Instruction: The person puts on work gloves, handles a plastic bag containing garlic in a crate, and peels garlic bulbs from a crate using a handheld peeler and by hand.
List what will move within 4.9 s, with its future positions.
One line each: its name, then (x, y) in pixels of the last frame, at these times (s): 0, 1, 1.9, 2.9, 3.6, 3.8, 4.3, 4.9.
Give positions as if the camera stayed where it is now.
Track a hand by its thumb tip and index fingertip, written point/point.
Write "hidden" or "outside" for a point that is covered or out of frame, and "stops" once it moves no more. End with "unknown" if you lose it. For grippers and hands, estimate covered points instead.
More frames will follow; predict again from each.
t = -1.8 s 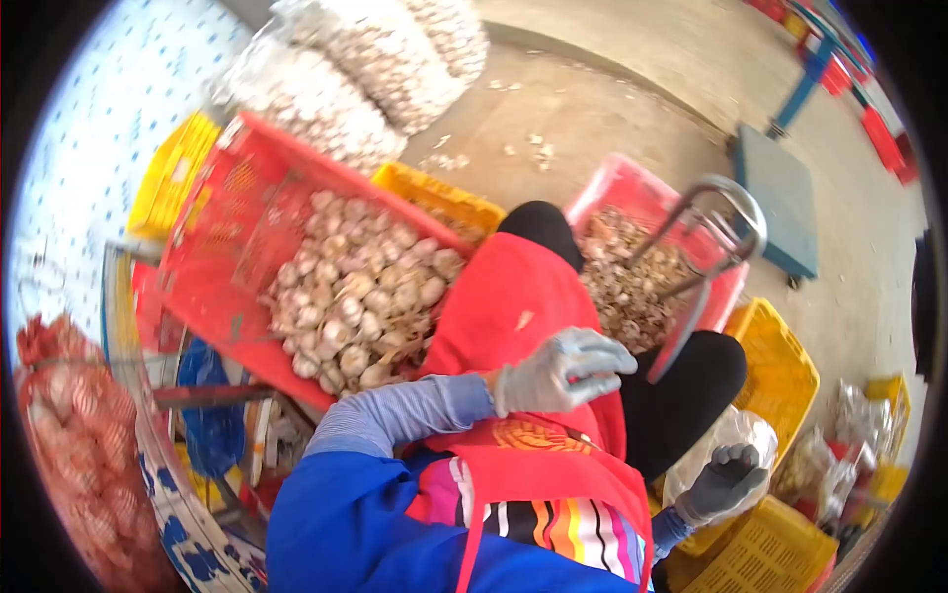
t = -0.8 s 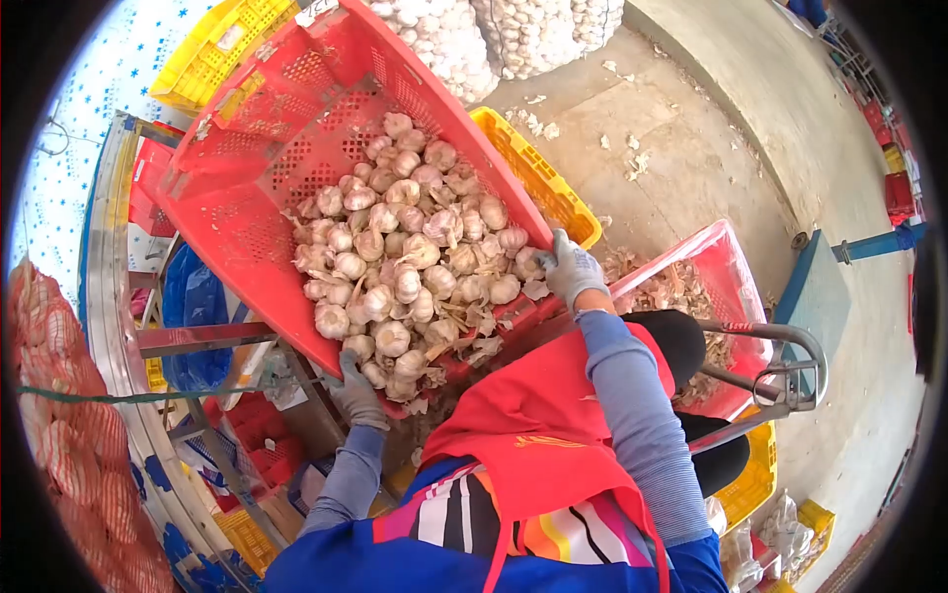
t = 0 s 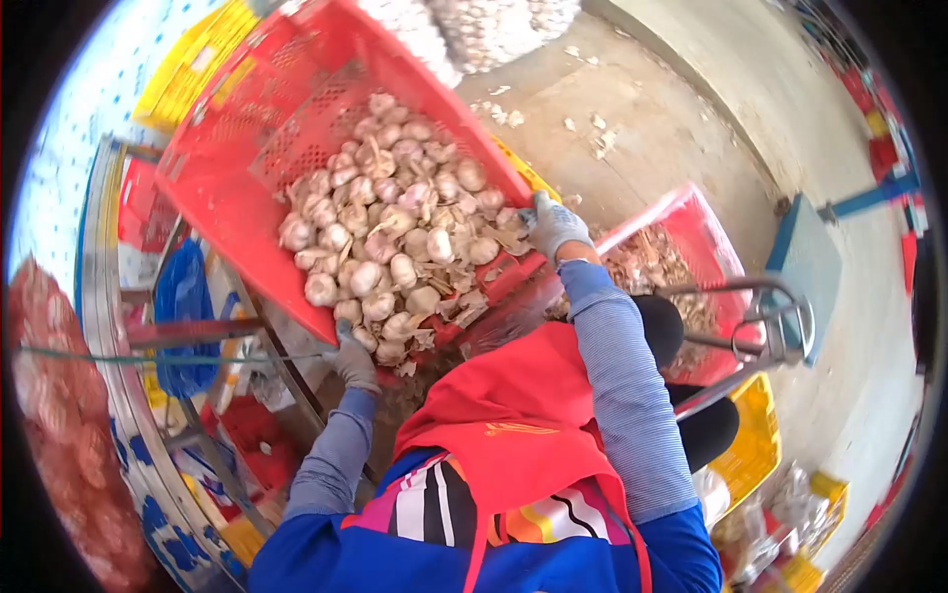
red plastic crate of garlic: (353, 193) (462, 186) (462, 186) (364, 184) (368, 169) stops
garlic bulb: hidden hidden hidden hidden hidden (476, 169) (624, 291) (716, 334)
left hand: (340, 318)/(331, 329) (640, 298)/(627, 277) (658, 330)/(649, 316) (423, 397)/(420, 384) (503, 174)/(475, 155) (493, 179)/(481, 156) (628, 284)/(637, 265) (709, 353)/(723, 314)
right hand: (523, 213)/(538, 207) (519, 551)/(503, 557) (547, 519)/(536, 519) (708, 536)/(695, 509) (637, 409)/(624, 393) (633, 431)/(627, 411) (700, 451)/(705, 432) (719, 397)/(708, 382)

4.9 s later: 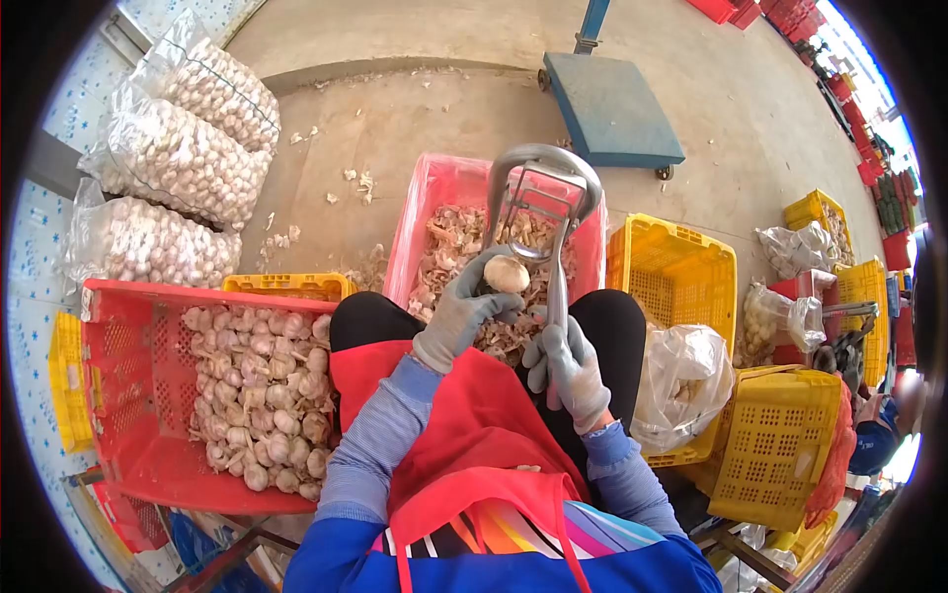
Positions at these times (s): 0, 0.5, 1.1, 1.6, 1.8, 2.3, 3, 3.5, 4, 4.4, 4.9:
garlic bulb: (507, 274) (521, 267) (521, 266) (510, 305) (523, 335) (521, 358) (512, 339) (517, 342) (504, 314) (507, 313) (506, 290)
left hand: (512, 298)/(503, 249) (530, 285)/(519, 240) (521, 268)/(522, 247) (515, 332)/(507, 271) (529, 371)/(518, 301) (531, 360)/(527, 327) (501, 346)/(507, 331) (483, 338)/(484, 313) (508, 321)/(498, 292) (520, 329)/(496, 292) (512, 304)/(499, 271)
right hand: (550, 326)/(536, 320) (552, 335)/(539, 330) (552, 339)/(542, 333) (561, 336)/(557, 311) (535, 334)/(526, 328) (543, 333)/(529, 337) (506, 359)/(522, 330) (517, 358)/(526, 329) (546, 336)/(564, 293) (566, 353)/(576, 302) (547, 325)/(561, 291)

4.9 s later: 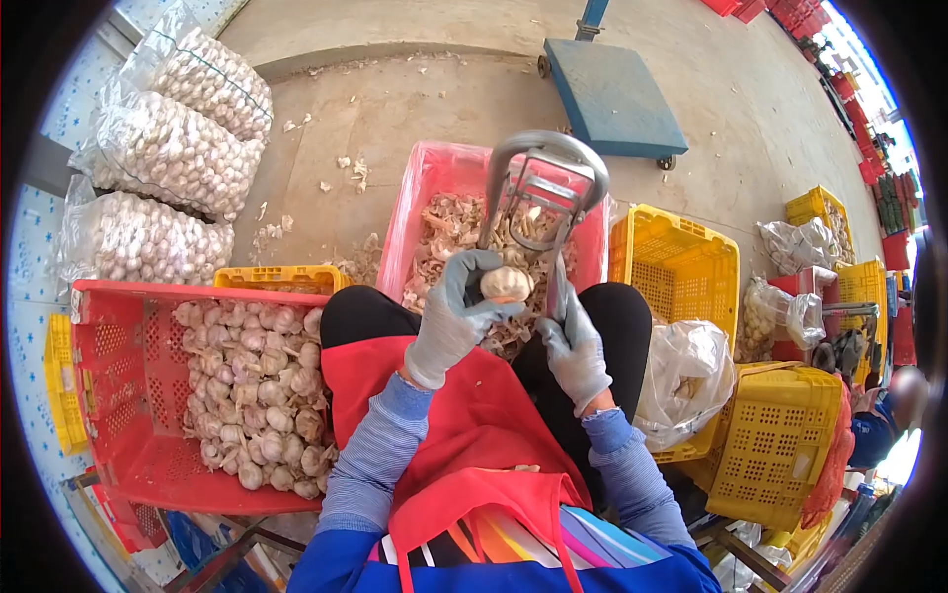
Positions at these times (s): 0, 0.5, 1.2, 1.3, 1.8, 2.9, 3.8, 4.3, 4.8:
garlic bulb: (505, 286) (503, 346) (514, 354) (505, 364) (506, 360) (507, 372) (508, 380) (521, 395) (484, 389)
left hand: (511, 301)/(497, 266) (503, 353)/(501, 321) (479, 349)/(492, 334) (489, 368)/(496, 341) (502, 384)/(492, 334) (479, 372)/(488, 344) (505, 395)/(501, 355) (475, 370)/(490, 358) (483, 416)/(498, 371)
right hand: (548, 322)/(562, 287) (509, 371)/(518, 314) (511, 384)/(525, 328) (506, 388)/(518, 331) (551, 338)/(555, 312) (512, 396)/(511, 348) (506, 403)/(525, 353) (517, 416)/(530, 372) (545, 377)/(539, 360)

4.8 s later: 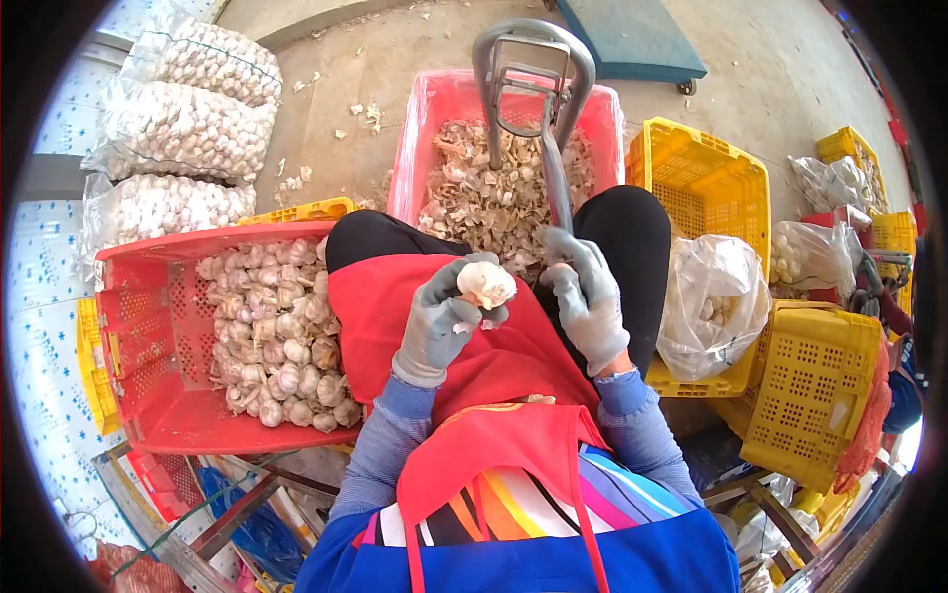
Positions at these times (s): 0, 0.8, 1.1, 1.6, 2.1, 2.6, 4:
garlic bulb: (484, 285) (529, 285) (541, 298) (566, 305) (740, 325) hidden hidden
garlic bulb: hidden hidden hidden hidden hidden (261, 299) (481, 259)
left hand: (484, 315)/(499, 265) (505, 302)/(516, 262) (513, 307)/(527, 270) (521, 286)/(532, 263) (369, 267)/(364, 242) (273, 305)/(248, 286) (490, 232)/(480, 231)
right hand: (549, 270)/(543, 252) (522, 312)/(526, 259) (523, 322)/(549, 260) (548, 346)/(583, 251) (740, 324)/(755, 313) (648, 284)/(622, 282) (472, 296)/(483, 232)

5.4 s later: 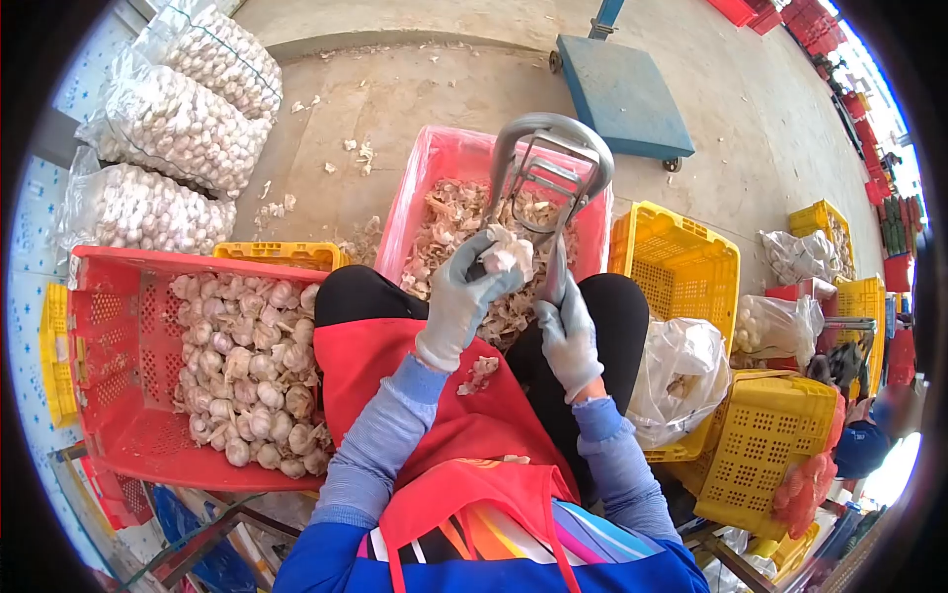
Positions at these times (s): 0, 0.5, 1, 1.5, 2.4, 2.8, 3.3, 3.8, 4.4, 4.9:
metal garlic cutter lever: (557, 264) (555, 269) (557, 271) (560, 255) (557, 273) (555, 276) (555, 276) (575, 294) (554, 269) (554, 269)
garlic bulb: (507, 256) (477, 316) (272, 330) hidden hidden hidden (485, 354) (485, 313) (484, 356) (465, 374)
garlic bulb: hidden hidden hidden hidden (467, 279) (479, 313) (499, 301) (488, 264) (499, 301) (485, 321)
left hand: (511, 272)/(499, 234) (469, 331)/(463, 275) (257, 301)/(264, 306) (217, 278)/(211, 283) (484, 303)/(454, 233) (508, 339)/(480, 272) (511, 317)/(503, 276) (513, 280)/(492, 244) (507, 326)/(490, 267) (472, 331)/(488, 290)
right hand: (544, 308)/(563, 269) (550, 307)/(546, 301) (554, 316)/(568, 280) (539, 302)/(543, 287) (549, 328)/(575, 277) (498, 301)/(490, 284) (576, 295)/(587, 267) (571, 344)/(583, 284) (525, 322)/(531, 286) (500, 344)/(511, 298)

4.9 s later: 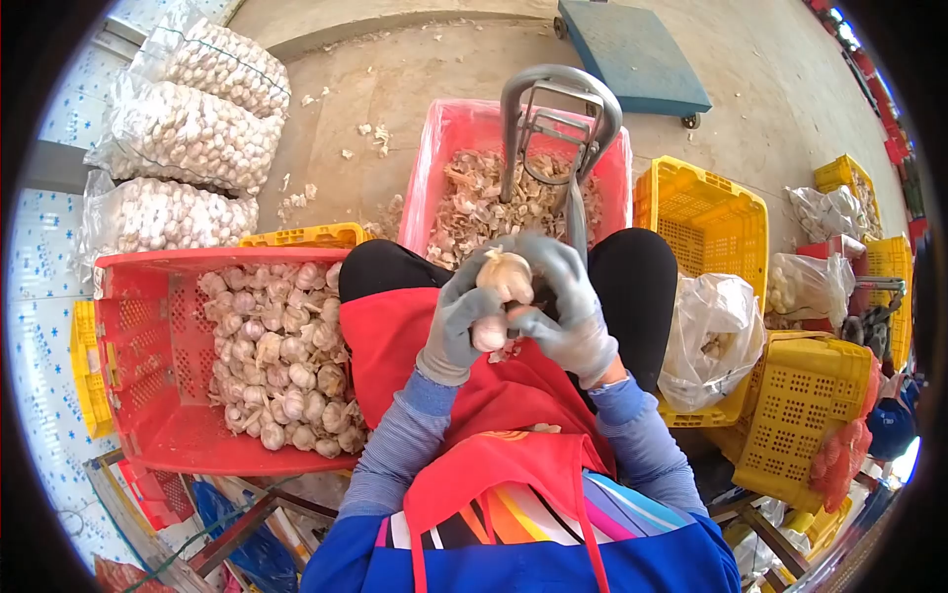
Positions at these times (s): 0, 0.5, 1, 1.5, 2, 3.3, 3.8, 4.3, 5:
garlic bulb: (489, 332) (487, 327) (503, 343) (520, 360) (571, 343) hidden hidden hidden hidden
garlic bulb: (505, 277) (499, 289) (547, 297) (526, 301) (591, 303) hidden hidden hidden hidden
garlic bulb: hidden hidden hidden hidden hidden (276, 351) (234, 345) (491, 305) (510, 246)
left hand: (492, 287)/(507, 247) (476, 268)/(509, 289) (506, 314)/(468, 252) (530, 305)/(537, 285) (566, 299)/(571, 284) (286, 342)/(259, 348) (219, 341)/(244, 334) (460, 267)/(495, 309) (495, 259)/(507, 214)
right hand: (522, 300)/(529, 251) (534, 299)/(535, 252) (578, 284)/(539, 283) (560, 302)/(545, 280) (604, 309)/(577, 274) (711, 330)/(702, 310) (573, 341)/(557, 321) (479, 341)/(495, 268) (580, 266)/(597, 221)

